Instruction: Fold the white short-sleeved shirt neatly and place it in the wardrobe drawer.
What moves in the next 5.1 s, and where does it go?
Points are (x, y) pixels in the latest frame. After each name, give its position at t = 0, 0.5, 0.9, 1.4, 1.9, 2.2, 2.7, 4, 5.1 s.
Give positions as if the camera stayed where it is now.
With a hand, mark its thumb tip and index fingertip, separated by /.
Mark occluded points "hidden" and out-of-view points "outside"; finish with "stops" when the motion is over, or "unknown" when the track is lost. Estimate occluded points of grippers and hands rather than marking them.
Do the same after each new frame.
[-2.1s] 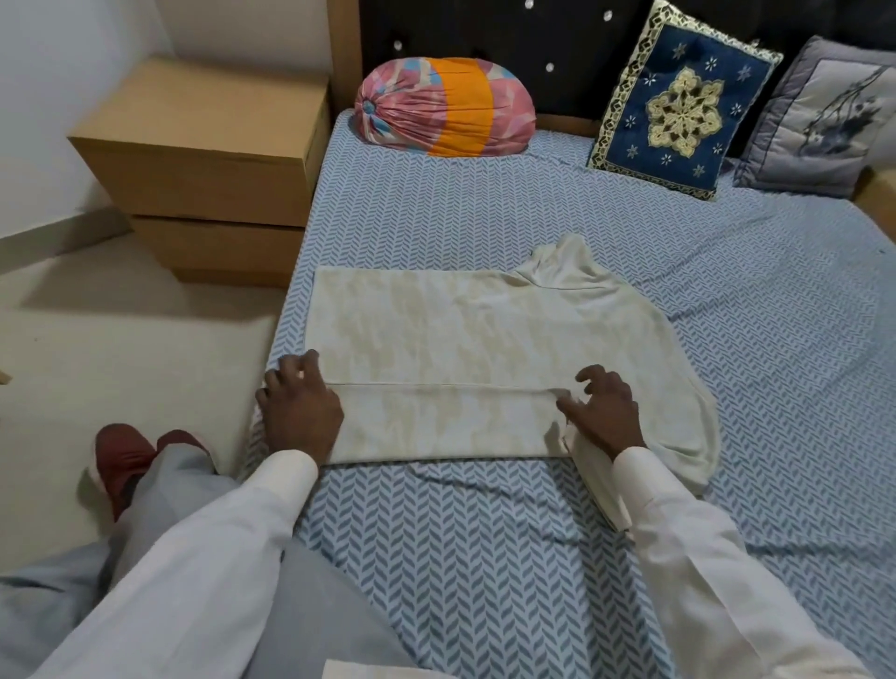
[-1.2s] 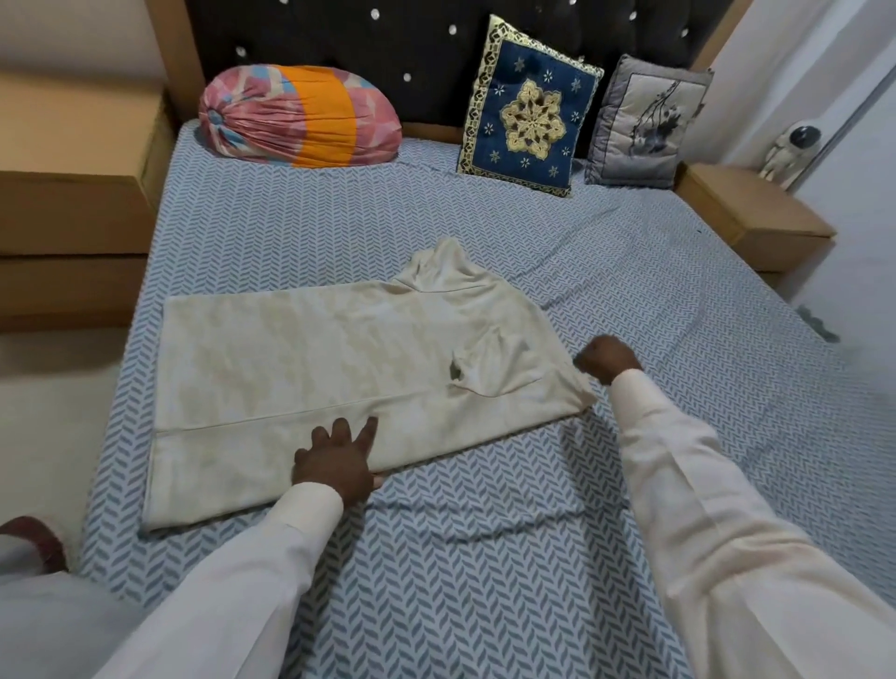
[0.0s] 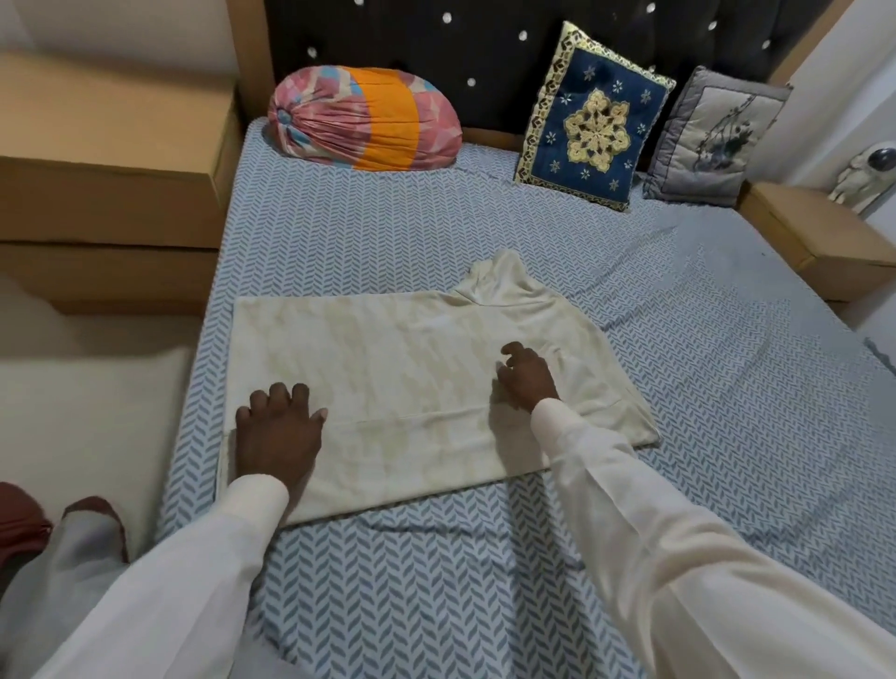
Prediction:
white short-sleeved shirt: (427, 392) (394, 399) (412, 399) (442, 420) (444, 420) (440, 417) (427, 426) stops
left hand: (319, 424)/(293, 406) (259, 317)/(270, 282) (250, 319)/(260, 314) (235, 446)/(246, 438) (307, 399)/(279, 363) (409, 413)/(400, 372) (398, 439)/(397, 420) (379, 414)/(385, 412) (386, 414)/(357, 380)
right hand: (502, 370)/(506, 359) (466, 311)/(455, 293) (494, 310)/(494, 306) (514, 401)/(515, 389) (435, 386)/(442, 377) (495, 340)/(497, 325) (616, 412)/(633, 420) (614, 323)/(623, 353) (485, 354)/(489, 348)

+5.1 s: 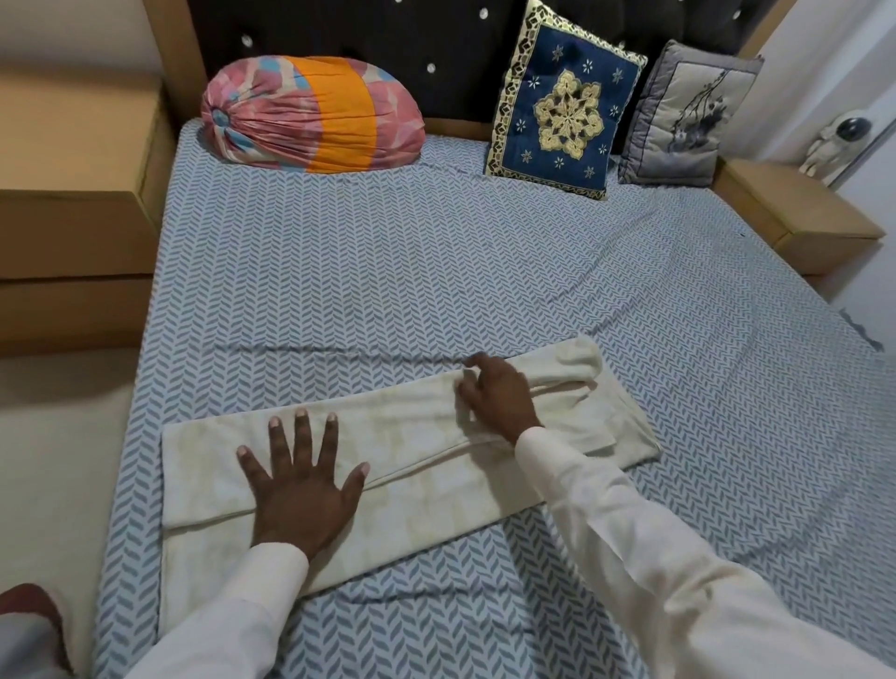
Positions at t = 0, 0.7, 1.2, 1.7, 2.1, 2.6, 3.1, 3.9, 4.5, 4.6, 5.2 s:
left hand: (361, 463)/(326, 423) (365, 459)/(328, 416) (364, 457)/(326, 414) (364, 457)/(328, 415) (368, 460)/(329, 415) (367, 461)/(333, 414) (309, 527)/(287, 481) (306, 516)/(285, 463) (307, 512)/(285, 462) (303, 519)/(280, 473) (238, 574)/(151, 549)
right hand: (468, 377)/(471, 370) (570, 365)/(575, 357) (581, 349)/(576, 338) (592, 340)/(593, 345) (562, 379)/(564, 372) (589, 422)/(591, 407) (656, 440)/(652, 437) (602, 395)/(606, 395) (620, 412)/(627, 394) (620, 422)/(632, 409) (470, 448)/(473, 421)

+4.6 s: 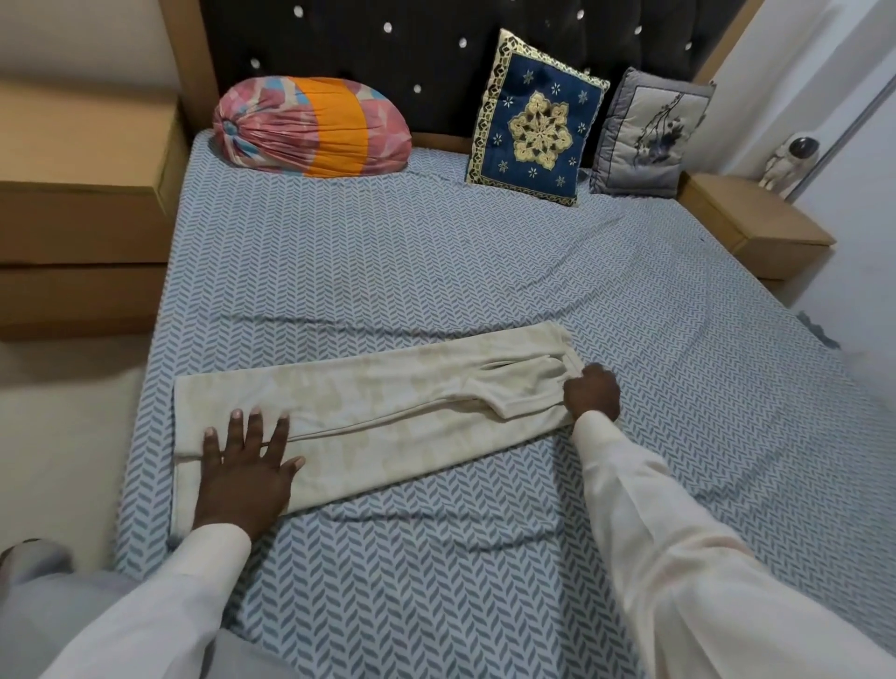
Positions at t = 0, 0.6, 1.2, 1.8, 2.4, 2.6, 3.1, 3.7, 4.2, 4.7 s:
white short-sleeved shirt: (385, 420) (400, 420) (404, 418) (433, 408) (429, 409) (370, 435) (321, 447) (399, 422) (413, 425) (410, 425)
left hand: (293, 454)/(275, 417) (237, 492)/(166, 467) (191, 507)/(195, 497) (290, 498)/(296, 489) (263, 497)/(254, 492) (139, 514)/(128, 521) (141, 541)/(137, 517) (320, 509)/(322, 464) (332, 506)/(334, 481) (329, 508)/(336, 493)
right hand: (574, 386)/(586, 377) (440, 403)/(445, 383) (159, 457)/(198, 408) (285, 411)/(297, 398) (234, 435)/(267, 404) (138, 437)/(143, 389) (186, 444)/(193, 379) (472, 412)/(459, 370) (483, 423)/(486, 369) (472, 402)/(470, 378)

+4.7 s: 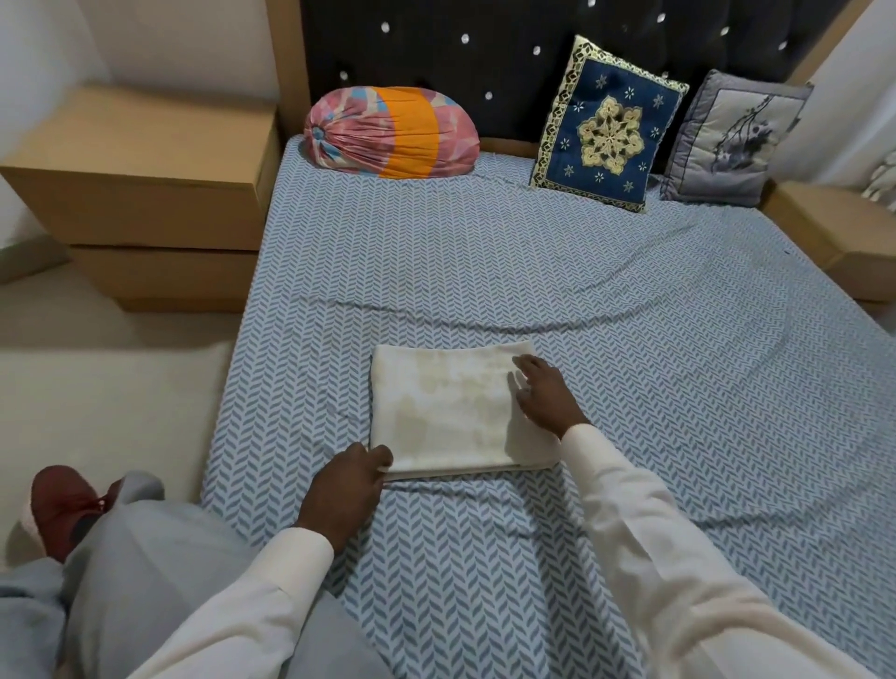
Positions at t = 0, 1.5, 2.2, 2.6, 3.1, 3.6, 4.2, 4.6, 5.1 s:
white short-sleeved shirt: (459, 409) (463, 406) (361, 415) (357, 418) (359, 418) (348, 394) (380, 480) (376, 454) (374, 466)
left hand: (380, 474)/(388, 462) (388, 458)/(385, 462) (275, 480)/(275, 432) (406, 475)/(397, 458) (454, 494)/(433, 457) (395, 419)/(386, 414) (254, 388)/(273, 377) (322, 443)/(295, 445) (314, 562)/(287, 557)
right hand: (520, 394)/(520, 371) (373, 383)/(383, 369) (293, 354)/(292, 334) (437, 369)/(418, 368) (466, 372)/(435, 363) (444, 327)/(437, 317) (488, 357)/(494, 360) (423, 407)/(444, 430) (436, 535)/(458, 531)

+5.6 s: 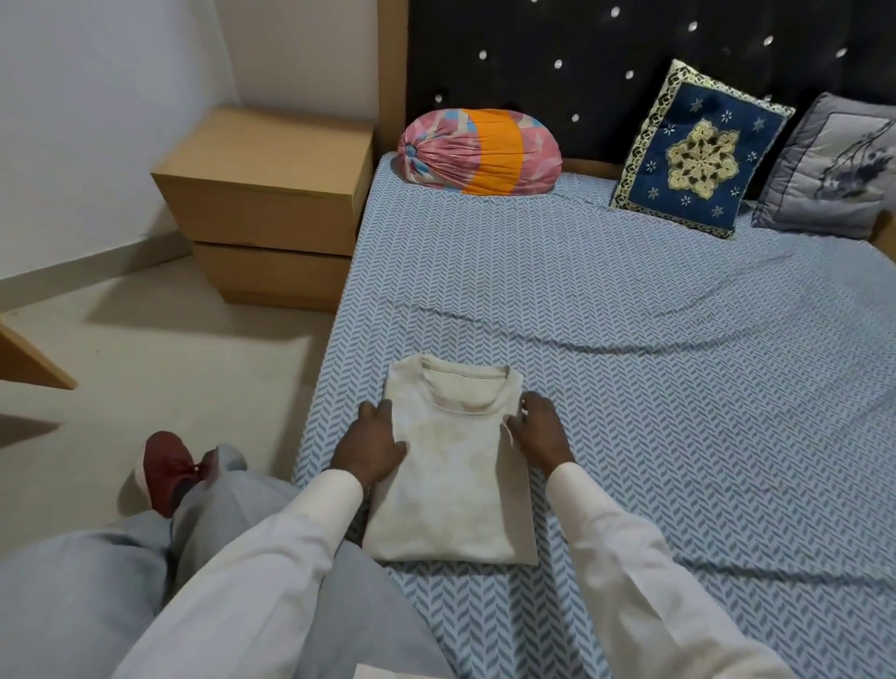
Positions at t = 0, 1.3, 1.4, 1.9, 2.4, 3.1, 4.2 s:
white short-sleeved shirt: (452, 462) (453, 461) (453, 461) (455, 459) (398, 401) outside hidden
left hand: (407, 443)/(387, 405) (405, 452)/(391, 393) (410, 453)/(400, 397) (415, 453)/(410, 391) (354, 403)/(357, 341) outside unknown
right hand: (506, 423)/(520, 410) (493, 441)/(500, 404) (494, 438)/(492, 407) (485, 454)/(494, 398) (451, 403)/(447, 342) (119, 216)/(128, 134) unknown

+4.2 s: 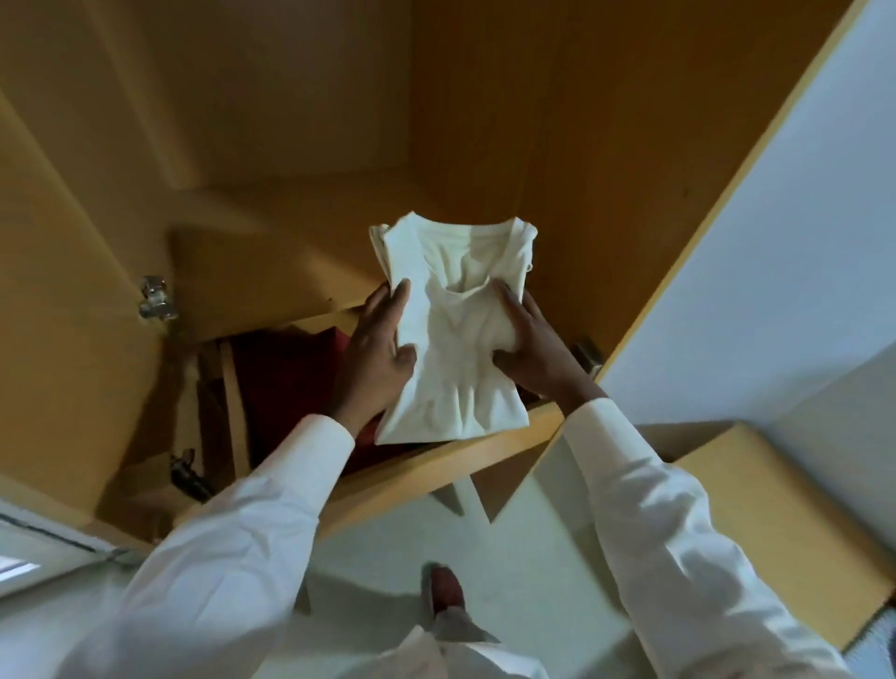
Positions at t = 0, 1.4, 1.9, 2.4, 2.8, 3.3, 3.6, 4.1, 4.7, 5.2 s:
white short-sleeved shirt: (454, 333) (453, 340) (457, 337) (451, 336) (439, 316) (428, 302) stops
folded red button shirt: (287, 392) (287, 392) (287, 392) (324, 399) (325, 385) (331, 373) (324, 377) (312, 372) (316, 332) (316, 332)
wooden wardrobe drawer: (371, 413) (371, 413) (371, 413) (371, 413) (371, 413) (371, 413) (371, 413) (371, 413) (383, 397) (378, 377)
left hand: (413, 344)/(403, 280) (427, 433)/(414, 418) (406, 421)/(397, 381) (366, 440)/(346, 426) (375, 439)/(352, 403) (327, 442)/(323, 430) (324, 454)/(321, 442) (320, 452)/(323, 461) (318, 430)/(322, 447) (311, 417)/(304, 416)
right hand: (497, 353)/(501, 278) (470, 416)/(487, 377) (453, 435)/(459, 388) (439, 430)/(446, 363) (425, 398)/(431, 340) (375, 401)/(370, 360) (343, 454)/(335, 413) (341, 424)/(316, 374) (364, 371)/(355, 338) (476, 398)/(484, 412)

